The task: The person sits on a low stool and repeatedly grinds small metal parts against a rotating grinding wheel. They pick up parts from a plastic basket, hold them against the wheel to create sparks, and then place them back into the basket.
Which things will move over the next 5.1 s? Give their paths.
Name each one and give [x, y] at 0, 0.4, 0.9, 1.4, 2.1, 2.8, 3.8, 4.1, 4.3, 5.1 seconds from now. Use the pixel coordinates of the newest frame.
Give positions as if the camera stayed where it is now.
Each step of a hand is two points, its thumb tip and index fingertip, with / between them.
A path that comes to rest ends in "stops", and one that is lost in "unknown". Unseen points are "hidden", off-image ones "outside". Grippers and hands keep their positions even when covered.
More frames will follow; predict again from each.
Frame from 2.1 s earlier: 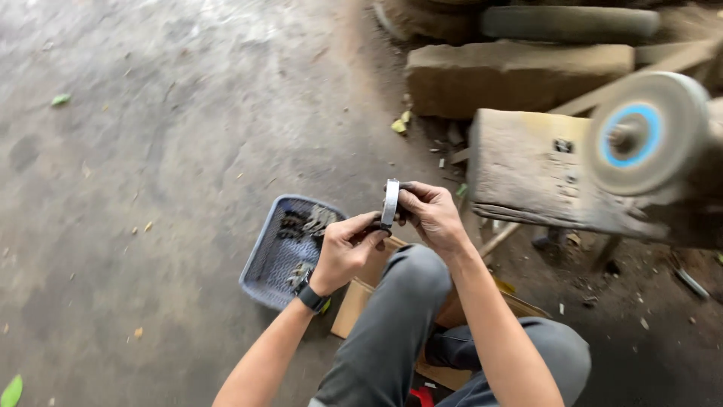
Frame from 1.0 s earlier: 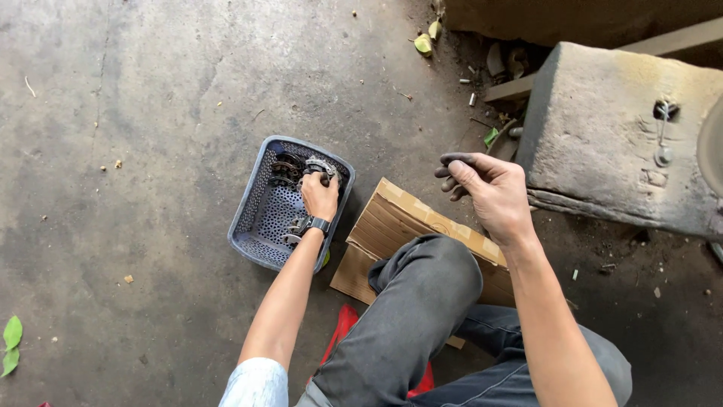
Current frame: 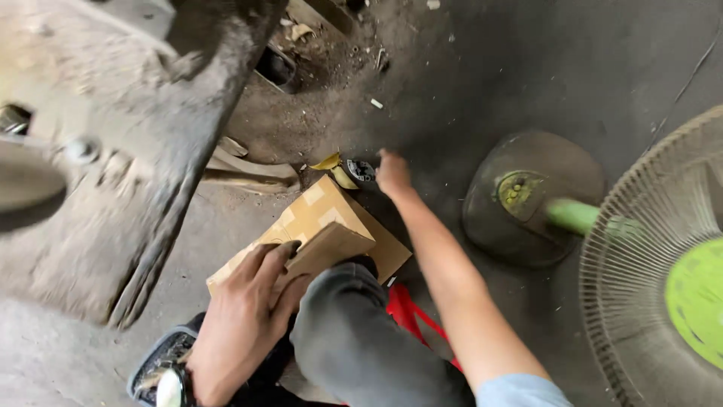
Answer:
curved metal brake shoe: [363, 171] [373, 171] [239, 202] [110, 211] [91, 205] [73, 208] [66, 222] [77, 209] [49, 219] [66, 222]
left hand: [304, 283]/[292, 246] [291, 258]/[277, 223] [198, 281]/[166, 241] [88, 250]/[87, 229] [62, 226]/[54, 225] [65, 226]/[55, 222] [65, 239]/[57, 234] [86, 229]/[82, 224] [65, 250]/[51, 238] [61, 243]/[49, 236]
right hand: [377, 168]/[381, 155] [373, 178]/[387, 168] [260, 211]/[246, 183] [152, 177]/[148, 166] [150, 168]/[146, 152] [126, 178]/[119, 164] [118, 179]/[111, 172] [125, 168]/[116, 160] [97, 194]/[90, 191] [123, 172]/[115, 164]

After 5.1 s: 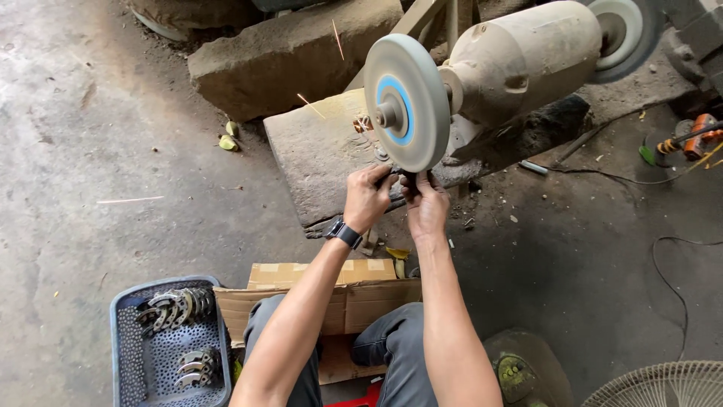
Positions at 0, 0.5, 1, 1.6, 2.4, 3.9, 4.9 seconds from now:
left hand: [392, 177]/[390, 171] [380, 184]/[379, 178] [387, 185]/[386, 184] [381, 184]/[381, 180] stops
right hand: [422, 171]/[418, 165] [411, 174]/[406, 168] [412, 168]/[408, 162] [410, 166]/[403, 164] [407, 169]/[402, 162] stops

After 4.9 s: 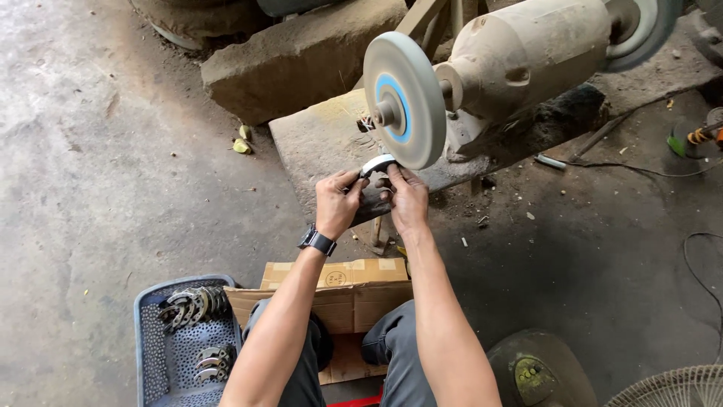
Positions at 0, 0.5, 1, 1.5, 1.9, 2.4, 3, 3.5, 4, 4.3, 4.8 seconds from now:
curved metal brake shoe: [377, 164] [378, 163] [364, 167] [380, 163] [380, 163] [372, 165] [378, 161] [388, 167] [407, 171] [388, 165] [378, 172]
left hand: [364, 181]/[363, 174] [365, 177]/[365, 167] [345, 181]/[344, 173] [365, 182]/[368, 175] [367, 180]/[367, 171] [354, 181]/[354, 172] [364, 178]/[363, 170] [378, 175]/[376, 170] [395, 172]/[392, 171] [376, 181]/[374, 179] [360, 186]/[361, 177]
right hand: [392, 166]/[386, 162] [396, 167]/[391, 163] [378, 170]/[372, 167] [395, 166]/[390, 163] [396, 165]/[390, 163] [386, 169]/[379, 167] [396, 163]/[389, 161] [410, 168]/[404, 162] [430, 164]/[422, 159] [404, 164]/[400, 159] [390, 177]/[385, 170]

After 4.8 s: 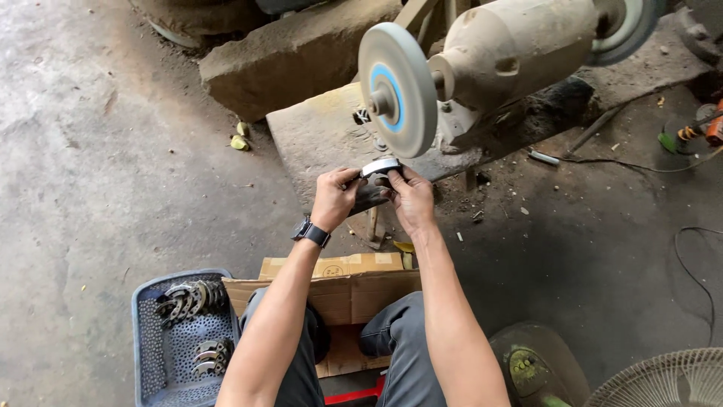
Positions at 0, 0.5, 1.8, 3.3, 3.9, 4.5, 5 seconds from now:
curved metal brake shoe: [380, 166] [411, 171] [407, 162] [156, 305] [202, 292] hidden hidden
left hand: [361, 180]/[363, 171] [395, 167]/[393, 172] [380, 169]/[396, 152] [172, 318]/[163, 311] [222, 292]/[213, 293] [322, 256]/[320, 239] [435, 272]/[437, 256]
right hand: [391, 171]/[386, 165] [423, 172]/[414, 170] [422, 168]/[416, 163] [196, 264]/[197, 262] [208, 257]/[209, 255] [402, 241]/[395, 235] [436, 246]/[447, 250]

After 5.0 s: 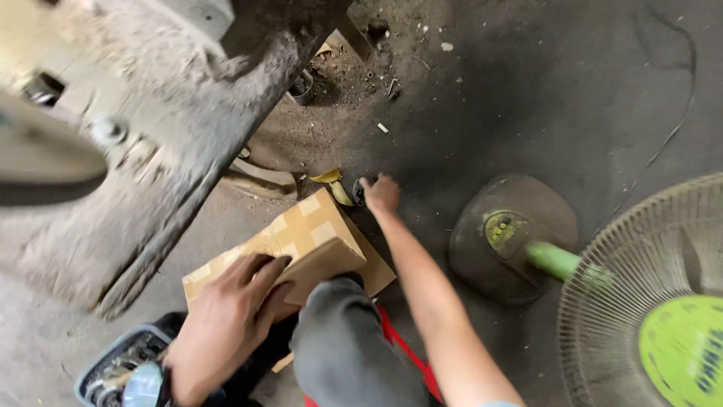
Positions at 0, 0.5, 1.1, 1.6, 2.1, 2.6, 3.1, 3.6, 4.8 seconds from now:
curved metal brake shoe: [360, 190] [352, 153] [163, 213] [168, 196] [151, 198] [147, 203] [138, 207] [148, 211] [147, 208]
left hand: [289, 295]/[287, 265] [270, 296]/[263, 258] [151, 252]/[142, 240] [123, 232]/[119, 220] [114, 224]/[107, 220] [107, 234]/[100, 224] [112, 245]/[105, 239] [133, 242]/[131, 234] [127, 244]/[115, 236]
right hand: [361, 177]/[377, 174] [351, 163]/[351, 145] [189, 197]/[184, 190] [203, 181]/[197, 170] [189, 176]/[185, 168] [187, 178]/[182, 171] [180, 183]/[172, 176] [176, 189]/[167, 182] [185, 183]/[177, 175]

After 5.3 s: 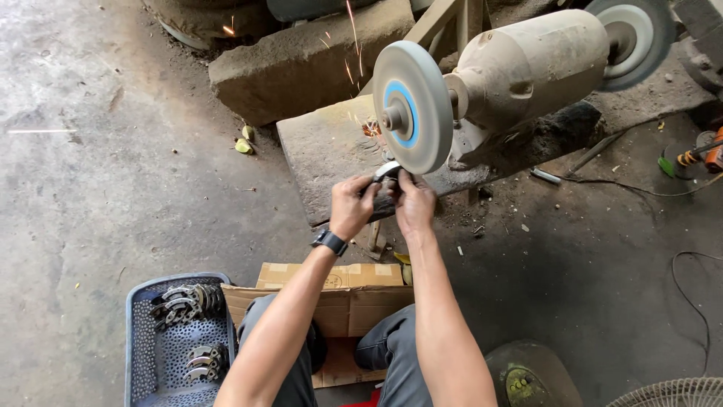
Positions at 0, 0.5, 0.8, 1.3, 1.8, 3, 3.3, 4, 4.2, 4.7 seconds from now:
curved metal brake shoe: [387, 170] [383, 173] [384, 168] [384, 167] [388, 167] [385, 167] [377, 167] [380, 167] [381, 167] [372, 172]
left hand: [376, 186]/[374, 178] [374, 187]/[372, 187] [372, 183]/[374, 178] [373, 181]/[372, 177] [376, 181]/[374, 177] [373, 182]/[372, 172] [360, 180]/[361, 173] [368, 182]/[367, 176] [368, 181]/[369, 173] [353, 181]/[354, 172]
right hand: [405, 171]/[401, 164] [400, 172]/[397, 167] [397, 170]/[394, 166] [401, 170]/[397, 163] [406, 172]/[404, 166] [401, 169]/[396, 164] [392, 168]/[385, 166] [398, 169]/[393, 165] [397, 170]/[392, 166] [386, 175]/[381, 170]

